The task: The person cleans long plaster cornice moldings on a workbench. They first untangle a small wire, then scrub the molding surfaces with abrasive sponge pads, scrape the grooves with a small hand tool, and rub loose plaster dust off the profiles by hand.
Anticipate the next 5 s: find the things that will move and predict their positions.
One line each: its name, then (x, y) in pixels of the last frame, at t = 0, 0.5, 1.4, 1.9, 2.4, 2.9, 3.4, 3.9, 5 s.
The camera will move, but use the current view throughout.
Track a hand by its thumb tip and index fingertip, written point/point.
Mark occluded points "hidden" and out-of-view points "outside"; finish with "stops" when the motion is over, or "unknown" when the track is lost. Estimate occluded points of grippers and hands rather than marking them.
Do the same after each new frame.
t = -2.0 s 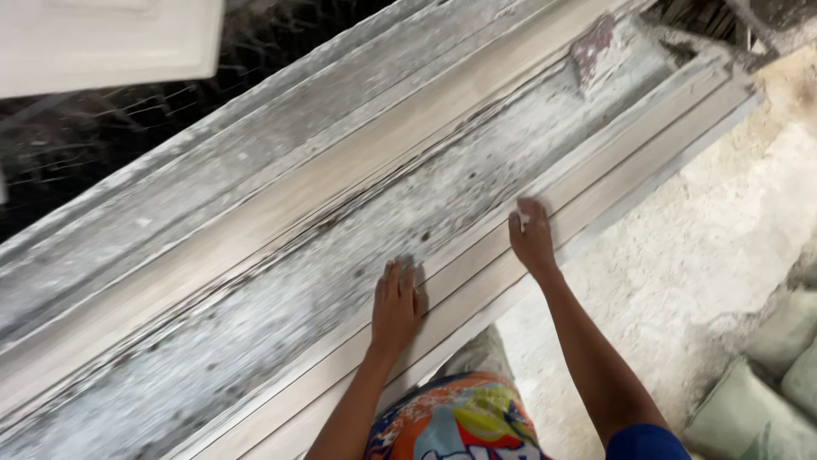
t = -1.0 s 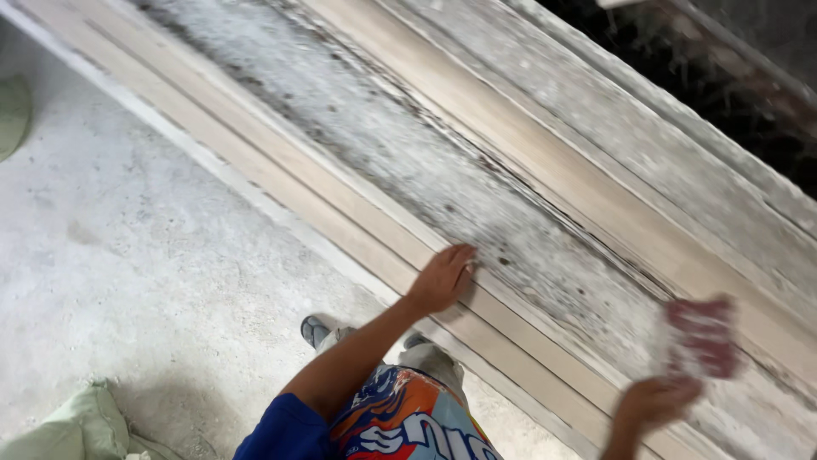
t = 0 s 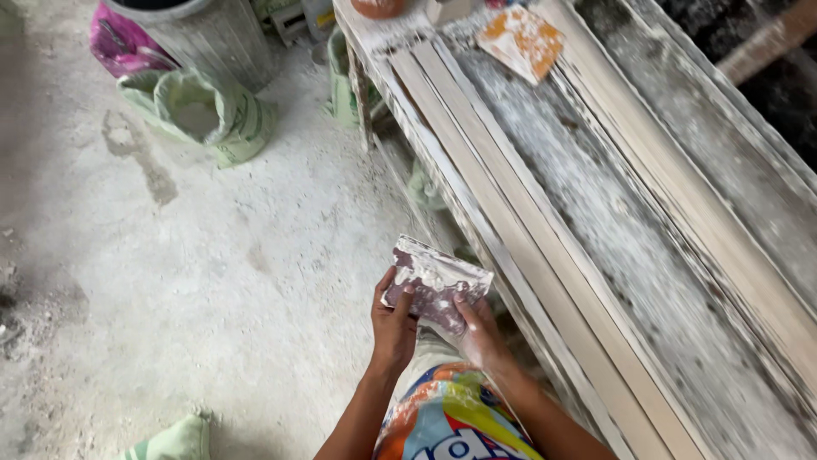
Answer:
maroon plastic scraper card: (437, 284) (494, 90) (500, 89) (500, 89) (500, 89) (504, 109) (522, 102) (524, 121) (522, 115)
plaster-coated mixing bucket: (378, 5) (378, 5) (391, 16) (398, 18) (436, 11) outside stops
small rectangular plaster-coated tub: (449, 10) (449, 10) outside outside outside outside outside hidden hidden
putty knife with purple handle: hidden outside outside outside outside outside outside (500, 105) (529, 147)
left hand: (391, 284)/(382, 261) (343, 79)/(344, 78) outside outside outside outside (483, 21)/(488, 13) (459, 126)/(484, 121) (493, 183)/(495, 179)
right hand: (460, 293)/(455, 277) (508, 101)/(506, 102) (458, 6)/(471, 17) outside (475, 144)/(499, 151) (469, 156)/(505, 179) (516, 152)/(548, 184) (514, 171)/(513, 172) (507, 164)/(505, 158)

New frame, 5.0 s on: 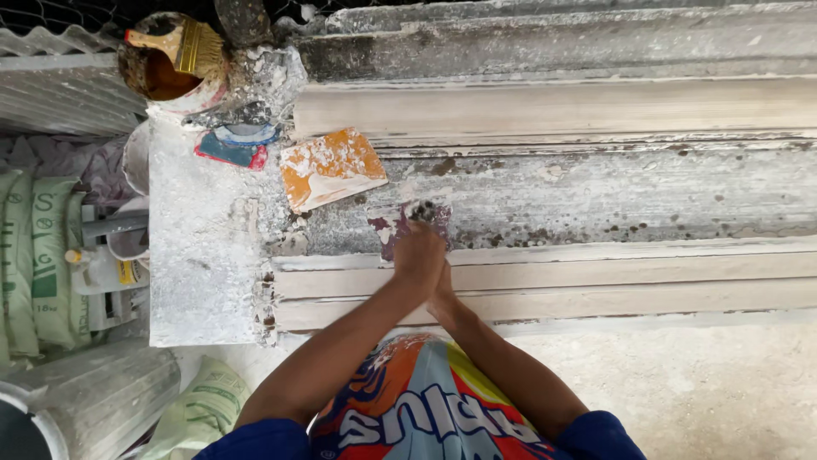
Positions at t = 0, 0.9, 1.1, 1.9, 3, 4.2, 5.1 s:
maroon plastic scraper card: (402, 230) (404, 231) (404, 231) (414, 222) (411, 221) (432, 217) (429, 217)
putty knife with purple handle: (423, 215) (440, 217) (444, 218) (389, 222) (389, 216) (406, 215) (400, 217)
left hand: (433, 260)/(428, 252) (444, 271)/(436, 242) (435, 265)/(434, 238) (407, 272)/(398, 252) (387, 253)/(381, 223) (423, 257)/(416, 242) (415, 253)/(408, 231)
right hand: (425, 241)/(414, 233) (437, 282)/(432, 257) (434, 284)/(431, 252) (437, 270)/(427, 245) (436, 256)/(429, 239) (434, 246)/(431, 240) (432, 246)/(432, 240)

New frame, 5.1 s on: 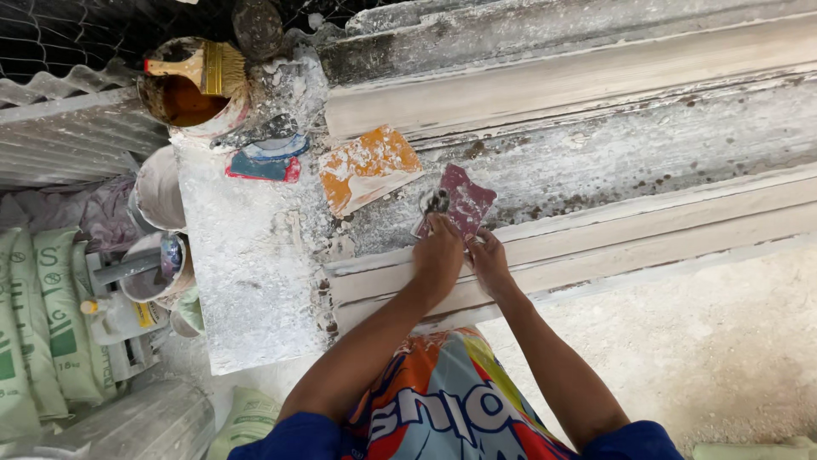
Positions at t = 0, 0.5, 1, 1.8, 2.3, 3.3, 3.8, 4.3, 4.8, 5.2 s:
maroon plastic scraper card: (461, 202) (457, 203) (453, 201) (452, 205) (475, 195) (202, 200) (198, 188) stops
orange plastic scraper card: (370, 170) (370, 170) (370, 170) (370, 170) (370, 170) (369, 163) (396, 191) (426, 230) (459, 212) (457, 209)
putty knife with purple handle: (435, 206) (432, 221) (429, 235) (441, 242) (384, 239) (342, 273) (342, 273) (342, 273) (385, 243) (467, 223)
left hand: (451, 240)/(440, 220) (467, 261)/(450, 237) (479, 260)/(466, 246) (471, 250)/(459, 237) (409, 263)/(407, 239) (189, 215)/(184, 216) (320, 210)/(304, 194) (404, 230)/(403, 204) (387, 272)/(378, 253) (439, 267)/(443, 241)
right hand: (465, 231)/(462, 225) (460, 236)/(463, 227) (466, 234)/(457, 225) (449, 263)/(448, 235) (488, 230)/(488, 220) (394, 161)/(418, 126) (439, 207)/(445, 199) (454, 239)/(450, 229) (483, 236)/(490, 236) (475, 254)/(473, 230)

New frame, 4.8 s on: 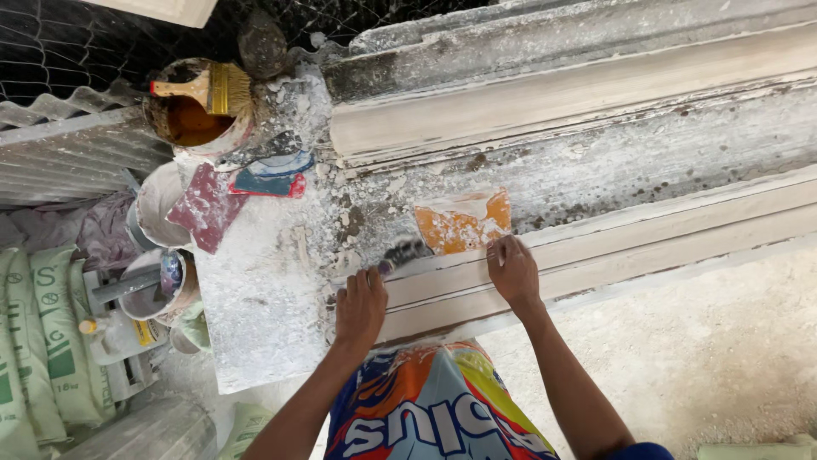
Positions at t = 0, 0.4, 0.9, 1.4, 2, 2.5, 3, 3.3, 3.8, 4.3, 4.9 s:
putty knife with purple handle: (397, 258) (477, 236) (503, 216) (499, 215) (488, 231) (481, 237) (472, 233) (467, 226) (457, 229) (450, 241) (456, 250)
left hand: (394, 285)/(384, 266) (446, 278)/(448, 252) (483, 252)/(479, 240) (488, 254)/(483, 249) (480, 254)/(473, 239) (473, 254)/(466, 236) (468, 250)/(462, 247) (467, 249)/(463, 247) (462, 252)/(455, 247) (453, 260)/(437, 252) (425, 280)/(425, 253)
right hand: (488, 246)/(494, 245) (480, 264)/(478, 240) (474, 274)/(476, 248) (475, 274)/(477, 246) (477, 269)/(480, 244) (480, 264)/(479, 241) (483, 262)/(478, 241) (479, 266)/(478, 243) (480, 261)/(475, 241) stops

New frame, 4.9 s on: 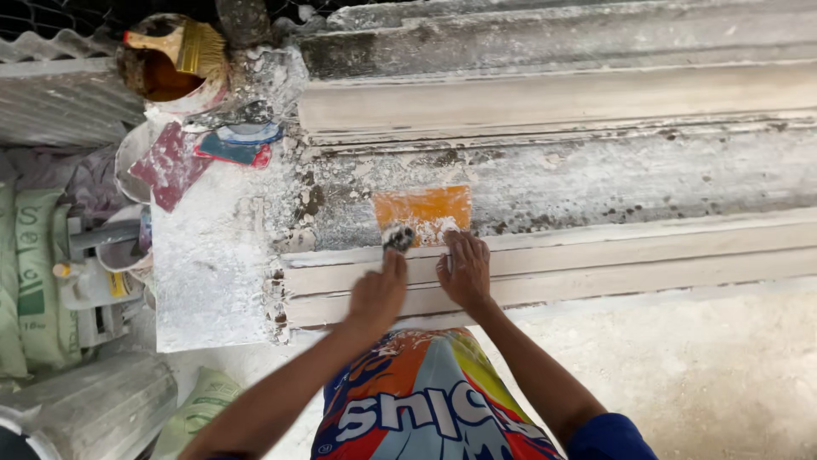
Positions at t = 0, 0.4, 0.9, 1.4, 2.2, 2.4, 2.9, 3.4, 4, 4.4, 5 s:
orange plastic scraper card: (423, 215) (423, 216) (423, 213) (423, 215) (420, 214) (419, 213) (422, 213) (427, 209) (440, 178) (428, 218) (431, 218)
putty knife with purple handle: (398, 241) (398, 229) (441, 229) (434, 244) (438, 242) (445, 222) (403, 245) (378, 202) (352, 203) (375, 213) (390, 244)
left hand: (384, 271)/(389, 244) (369, 250)/(382, 247) (395, 246)/(410, 239) (412, 254)/(419, 250) (414, 257)/(426, 247) (416, 256)/(426, 244) (410, 265)/(409, 242) (384, 245)/(375, 220) (359, 230)/(332, 198) (365, 259)/(369, 226) (372, 286)/(382, 263)
right hand: (444, 256)/(446, 236) (457, 245)/(464, 216) (455, 250)/(473, 211) (454, 256)/(476, 212) (450, 265)/(476, 211) (451, 263)/(476, 209) (448, 244)/(458, 204) (433, 239)/(436, 210) (457, 182)/(470, 185) (423, 272)/(419, 251) (433, 271)/(422, 255)

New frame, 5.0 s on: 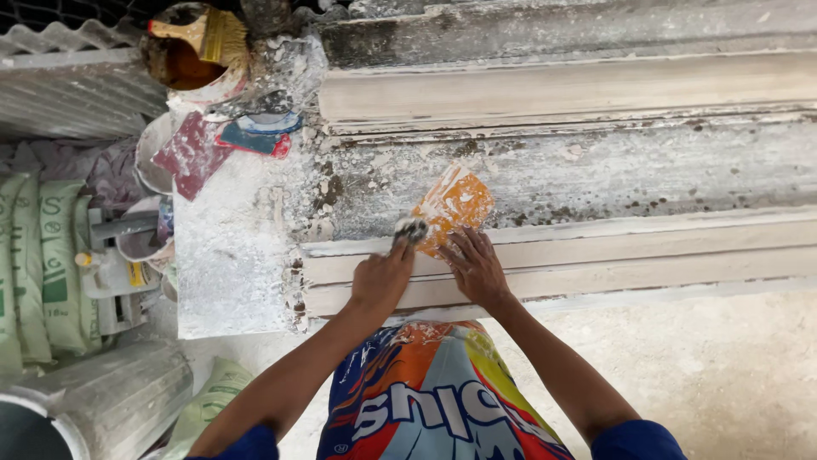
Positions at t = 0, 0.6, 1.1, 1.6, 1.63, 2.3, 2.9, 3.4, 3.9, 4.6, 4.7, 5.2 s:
orange plastic scraper card: (449, 210) (450, 209) (453, 209) (449, 211) (447, 211) (447, 212) (449, 207) (457, 207) (415, 170) (259, 210) (260, 210) (269, 216)
putty knife with purple handle: (408, 235) (423, 229) (446, 205) (453, 211) (448, 225) (451, 213) (436, 217) (435, 197) (348, 205) (144, 241) (133, 233) (144, 148)
left hand: (390, 277)/(400, 254) (415, 258)/(418, 241) (431, 250)/(436, 233) (439, 246)/(449, 228) (439, 248)/(448, 230) (454, 232)/(456, 216) (444, 235)/(442, 218) (418, 234)/(422, 217) (353, 222)/(348, 204) (174, 228)/(174, 224) (162, 217)/(162, 213) (150, 139)/(167, 155)
right hand: (451, 263)/(440, 246) (453, 265)/(438, 249) (453, 264)/(441, 251) (453, 269)/(446, 259) (453, 270)/(446, 259) (456, 271)/(450, 261) (456, 266)/(448, 255) (459, 260)/(449, 248) (474, 144)/(473, 152) (297, 211)/(298, 206) (297, 213)/(301, 208) (303, 213)/(307, 208)

